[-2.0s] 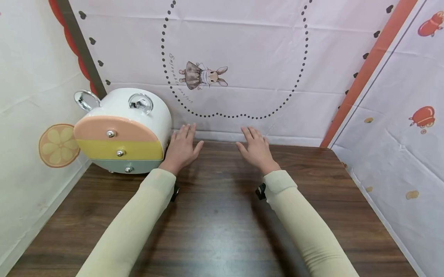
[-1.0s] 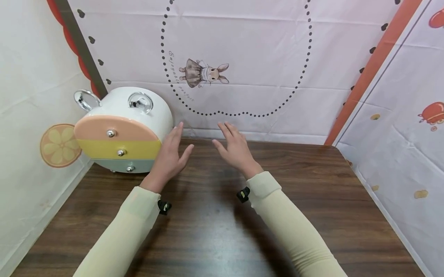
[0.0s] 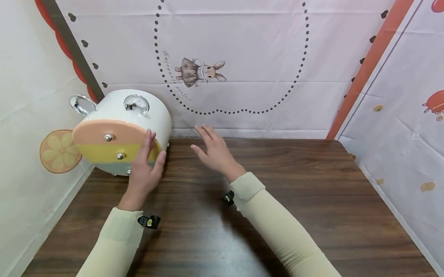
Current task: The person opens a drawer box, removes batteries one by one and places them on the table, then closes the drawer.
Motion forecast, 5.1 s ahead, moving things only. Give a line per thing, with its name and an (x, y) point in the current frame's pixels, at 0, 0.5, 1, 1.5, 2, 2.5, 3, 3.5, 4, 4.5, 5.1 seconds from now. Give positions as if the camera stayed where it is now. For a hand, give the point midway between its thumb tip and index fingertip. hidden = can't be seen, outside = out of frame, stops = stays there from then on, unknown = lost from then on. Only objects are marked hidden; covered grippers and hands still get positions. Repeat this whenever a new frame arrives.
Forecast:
round white drawer box with silver ears: (123, 132) (123, 132) (123, 132) (123, 132) (123, 132) (123, 132) (123, 132) (122, 131) (122, 131) (127, 132) (138, 132)
peach drawer with silver knob: (112, 133) (112, 133) (112, 133) (112, 133) (112, 133) (112, 133) (112, 133) (112, 133) (113, 132) (117, 132) (132, 133)
left hand: (154, 142) (128, 144) (105, 142) (89, 142) (80, 140) (74, 139) (75, 138) (79, 138) (81, 138) (87, 139) (102, 139)
right hand: (191, 136) (180, 136) (170, 133) (161, 134) (156, 133) (155, 133) (148, 135) (147, 136) (151, 135) (157, 137) (169, 138)

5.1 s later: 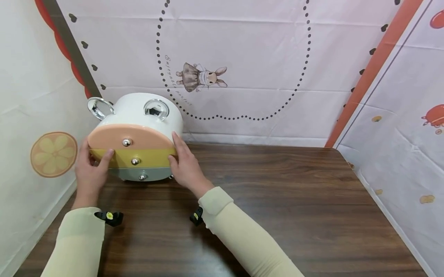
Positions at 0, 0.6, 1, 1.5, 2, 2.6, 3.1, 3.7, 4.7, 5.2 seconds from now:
round white drawer box with silver ears: (137, 136) (150, 138) (161, 139) (179, 138) (197, 137) (214, 135) (224, 134) (224, 132) (223, 128) (223, 128)
peach drawer with silver knob: (130, 138) (146, 138) (159, 138) (179, 137) (197, 135) (214, 134) (224, 133) stops
left hand: (98, 143) (113, 144) (126, 144) (145, 144) (163, 145) (180, 147) (189, 147) stops
right hand: (168, 143) (183, 144) (196, 145) (214, 145) (231, 144) (247, 144) (256, 144) (256, 145) (254, 144) (239, 142)

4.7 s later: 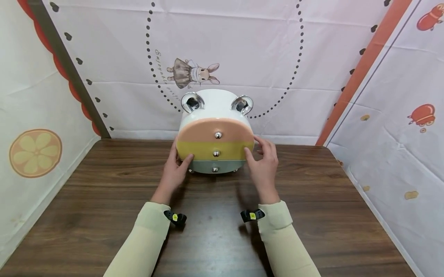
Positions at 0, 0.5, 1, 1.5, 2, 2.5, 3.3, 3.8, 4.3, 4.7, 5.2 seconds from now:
peach drawer with silver knob: (216, 131) (216, 131) (216, 131) (216, 131) (216, 129) (217, 130) (218, 133) (218, 135) (217, 138) (217, 139) (217, 141)
left hand: (181, 145) (181, 145) (181, 145) (180, 145) (179, 138) (177, 122) (180, 116) (185, 114) stops
right hand: (247, 142) (232, 141) (215, 137) (208, 135) (209, 134) (210, 135) (210, 140) (210, 142) (209, 147) (209, 150) (209, 155)

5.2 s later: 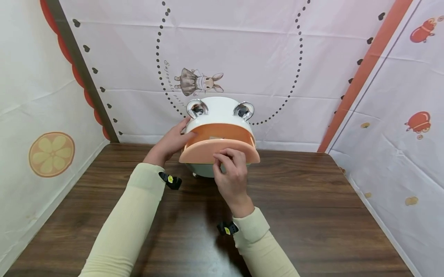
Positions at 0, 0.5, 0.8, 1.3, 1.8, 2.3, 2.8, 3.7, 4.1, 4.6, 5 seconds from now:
right hand: (212, 157) (211, 160) (211, 162) (211, 164) (214, 162) (220, 157) (232, 148) (239, 138) (238, 139) (233, 142) (229, 145)

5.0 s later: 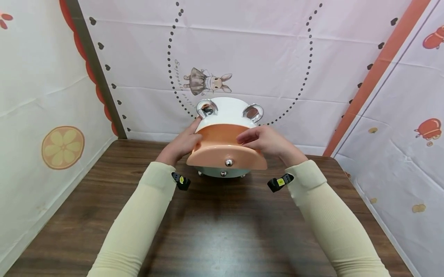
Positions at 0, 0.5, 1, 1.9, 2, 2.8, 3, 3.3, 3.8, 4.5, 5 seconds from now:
small black and blue battery: hidden hidden hidden hidden hidden hidden hidden hidden (248, 144) (268, 148) (276, 150)
right hand: (236, 145) (233, 150) (235, 152) (232, 151) (232, 150) (237, 149) (239, 150) (236, 149) (244, 146) (260, 147) (269, 149)

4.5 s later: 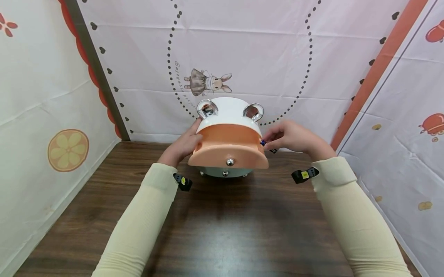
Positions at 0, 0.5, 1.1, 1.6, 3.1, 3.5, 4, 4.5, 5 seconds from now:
small black and blue battery: (268, 147) (277, 149) (282, 156) (280, 161) (272, 179) stops
right hand: (261, 146) (270, 148) (276, 155) (275, 159) (267, 179) (268, 180) (268, 180) (270, 174) (265, 166)

